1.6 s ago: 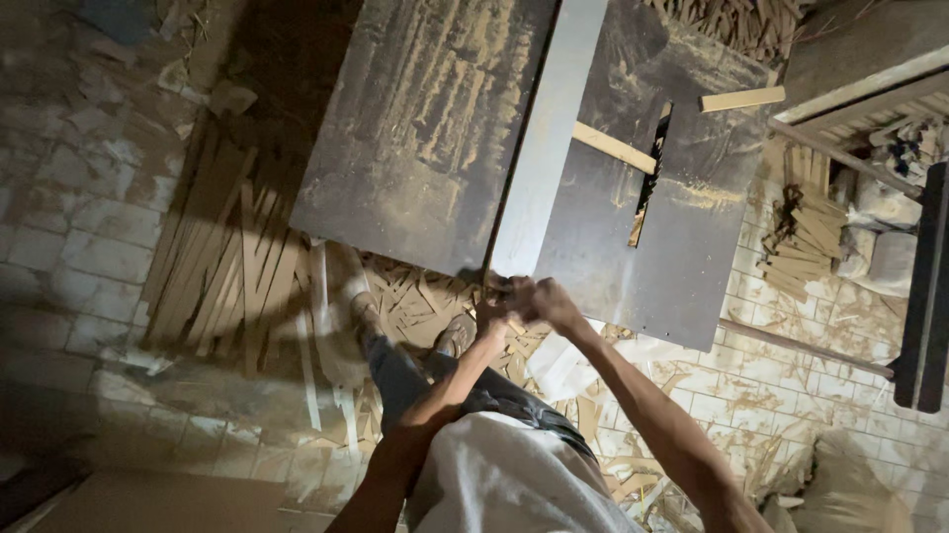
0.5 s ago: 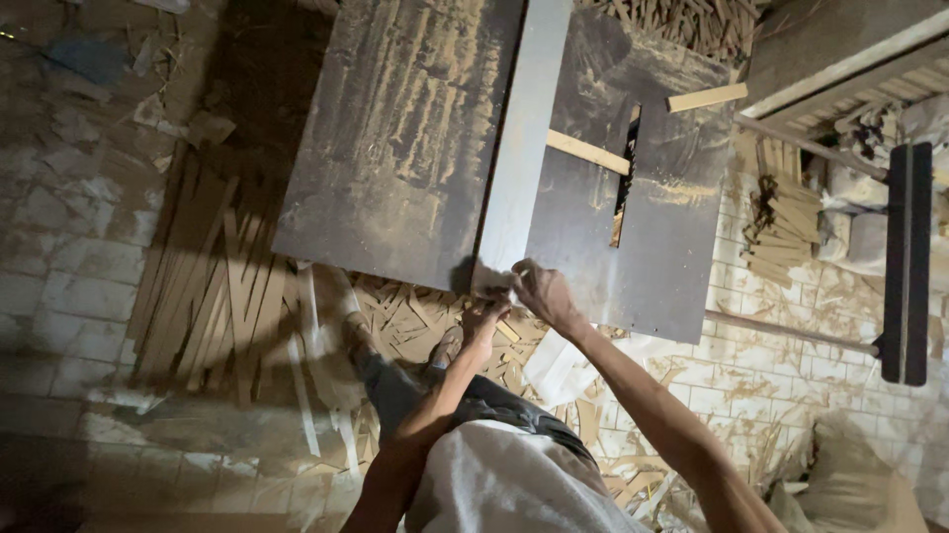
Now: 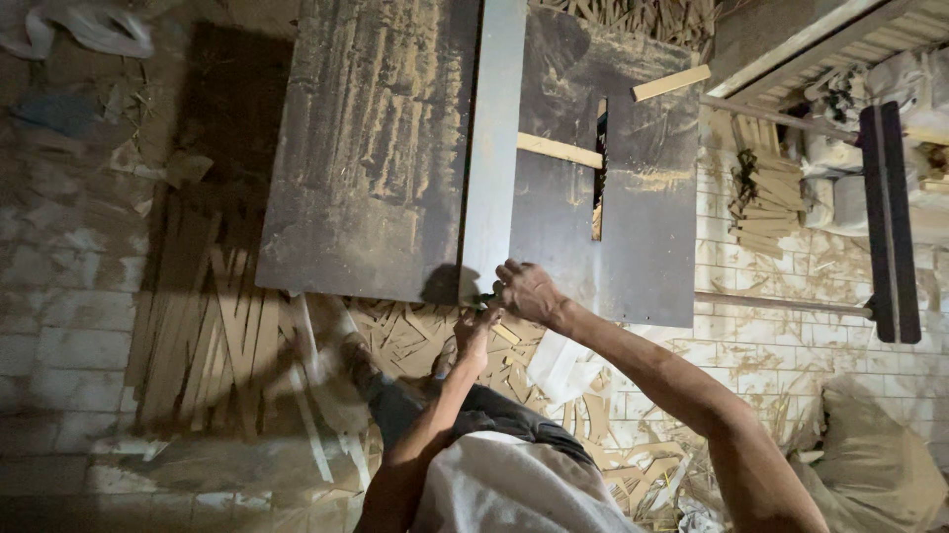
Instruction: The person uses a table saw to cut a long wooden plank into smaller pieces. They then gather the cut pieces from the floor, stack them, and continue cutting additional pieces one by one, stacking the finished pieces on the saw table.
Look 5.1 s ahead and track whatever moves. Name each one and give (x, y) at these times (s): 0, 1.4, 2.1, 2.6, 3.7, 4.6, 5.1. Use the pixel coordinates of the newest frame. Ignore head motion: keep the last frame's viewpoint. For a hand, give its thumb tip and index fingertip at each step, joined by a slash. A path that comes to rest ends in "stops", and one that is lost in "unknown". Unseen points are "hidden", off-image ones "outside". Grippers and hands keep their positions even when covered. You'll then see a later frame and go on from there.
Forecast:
red C-clamp: (483, 302) (472, 313) (466, 313) (473, 305) (478, 315) stops
left hand: (499, 302)/(489, 293) (489, 314)/(485, 310) (485, 321)/(482, 315) (442, 354)/(449, 359) (400, 269)/(380, 244) stops
right hand: (498, 300)/(505, 291) (456, 302)/(481, 310) (459, 292)/(450, 292) (476, 283)/(470, 278) (513, 183)/(520, 169) (523, 153)/(528, 142) (519, 175)/(525, 171)

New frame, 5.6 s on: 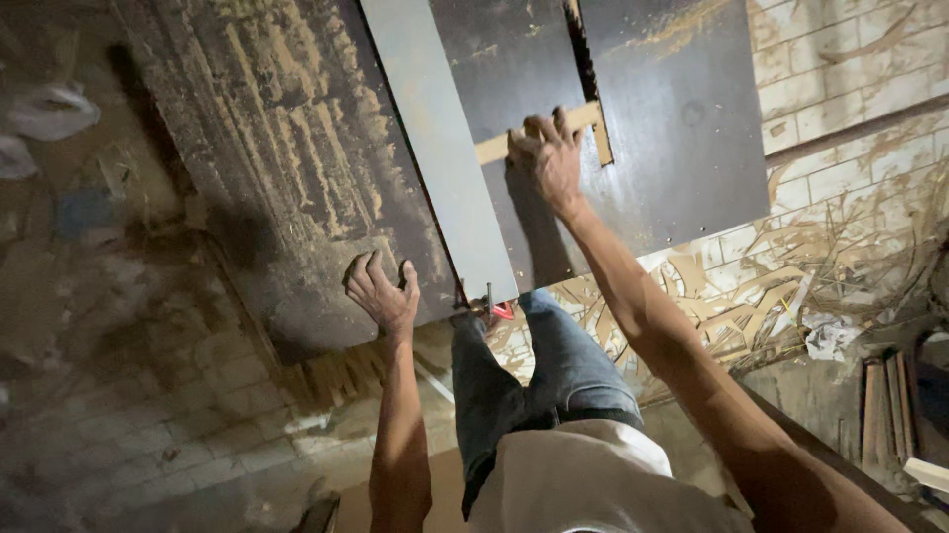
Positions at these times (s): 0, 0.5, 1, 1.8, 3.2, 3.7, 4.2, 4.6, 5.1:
short wooden strip with pencil mark: (538, 133) (552, 233) (603, 308) outside outside outside outside outside outside
left hand: (405, 260)/(377, 252) (399, 248)/(375, 241) (532, 324)/(538, 317) outside outside outside outside outside outside
right hand: (512, 149)/(511, 135) (556, 237)/(548, 221) (606, 325)/(610, 299) (942, 373)/(940, 352) outside outside outside outside outside

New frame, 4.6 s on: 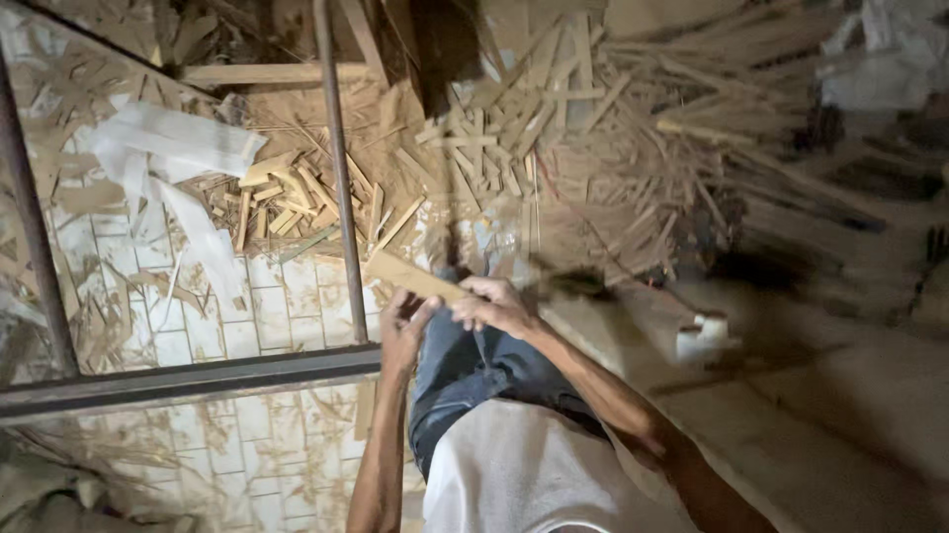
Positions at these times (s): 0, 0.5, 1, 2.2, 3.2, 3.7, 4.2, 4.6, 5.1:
short wooden strip with pencil mark: (421, 280) (459, 148) outside outside stops
left hand: (435, 303)/(433, 293) (461, 178)/(457, 161) (357, 75)/(342, 65) outside outside outside/(558, 1) outside outside outside
right hand: (459, 307)/(451, 302) (494, 184)/(487, 183) (542, 8)/(539, 18) outside outside unknown

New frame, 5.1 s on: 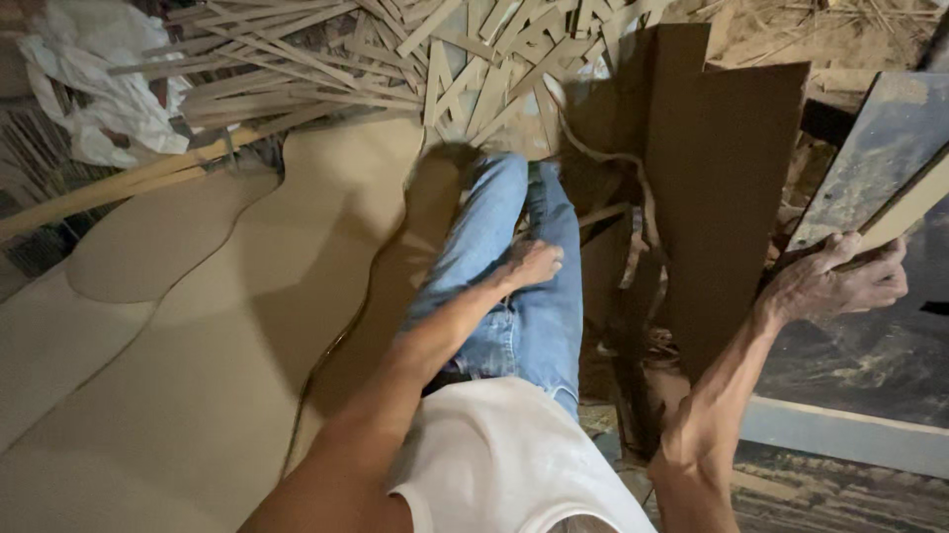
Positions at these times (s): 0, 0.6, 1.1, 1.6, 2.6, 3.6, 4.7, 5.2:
short plain wooden strip: (904, 210) (918, 201) (774, 156) (562, 24) (541, 4) (635, 12) hidden hidden
left hand: (566, 266)/(561, 260) (563, 244)/(563, 240) (484, 164)/(488, 161) (431, 66)/(427, 62) (451, 80)/(427, 81) (469, 73)/(420, 59) (485, 65)/(456, 28) (481, 78)/(458, 48)
right hand: (861, 243)/(901, 242) (865, 246)/(902, 246) (717, 213)/(735, 199) (527, 42)/(527, 40) (520, 42)/(519, 35) (601, 16)/(603, 24) (505, 27)/outside outside

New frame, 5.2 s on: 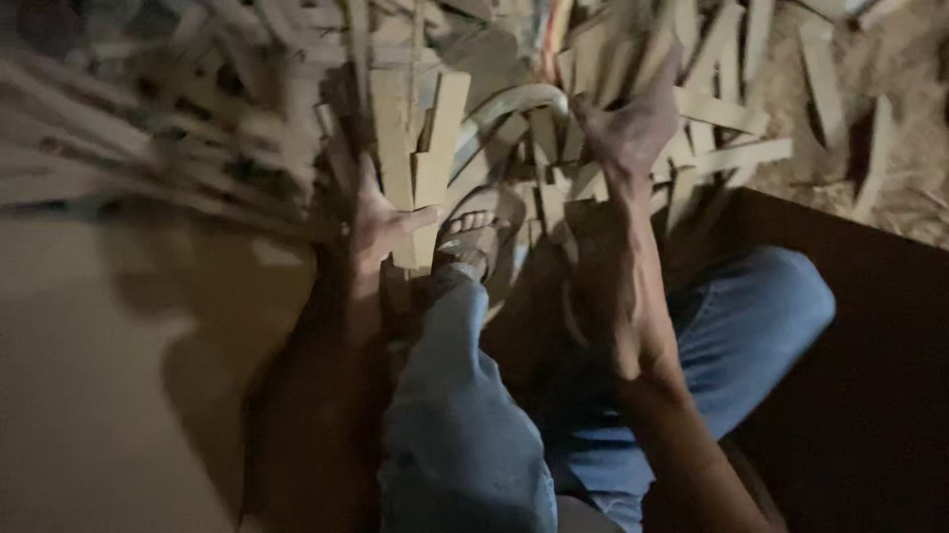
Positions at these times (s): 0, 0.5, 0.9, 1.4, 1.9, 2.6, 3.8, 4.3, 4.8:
bundle of wooden strips: (415, 155) (605, 111) (623, 124) (642, 143) hidden hidden hidden hidden outside
left hand: (446, 202)/(403, 132) (641, 100)/(562, 13) (633, 108)/(600, 90) (696, 127)/(648, 59) unknown
right hand: (585, 85)/(679, 12) (653, 93)/(709, 52) (626, 109)/(657, 71) (689, 105)/(689, 87) unknown

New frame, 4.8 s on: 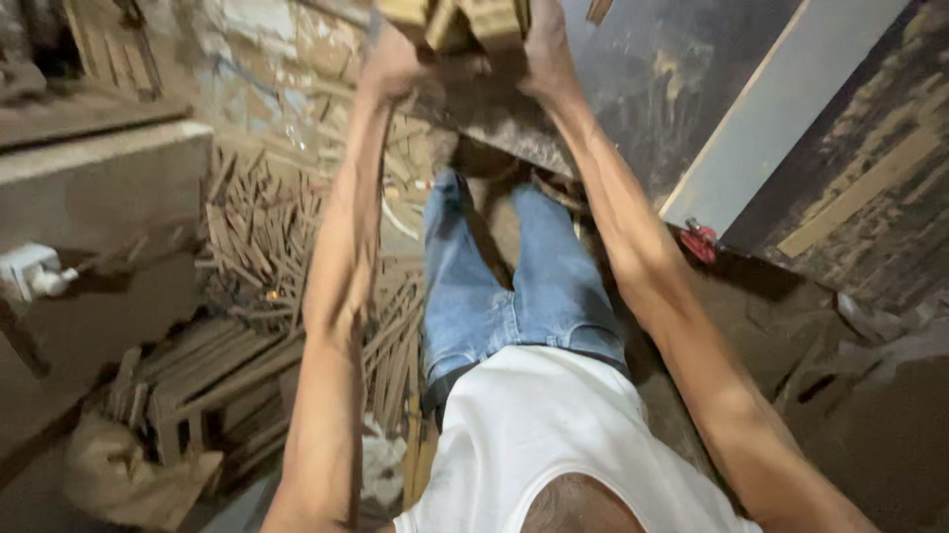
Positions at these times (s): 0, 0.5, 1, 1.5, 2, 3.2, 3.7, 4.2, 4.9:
bundle of wooden strips: (457, 21) (573, 29) (599, 102) (606, 121) (620, 118) hidden hidden hidden (659, 46)
left hand: (485, 67)/(471, 7) (572, 69)/outside (532, 139)/(633, 50) (534, 165)/(642, 112) (562, 159)/(668, 96) (154, 213)/(130, 217) unknown
right hand: (484, 56)/(496, 0) (548, 80)/(567, 48) (570, 170)/(562, 172) (587, 172)/(575, 173) (620, 168)/(609, 164) (519, 53)/(521, 46) unknown

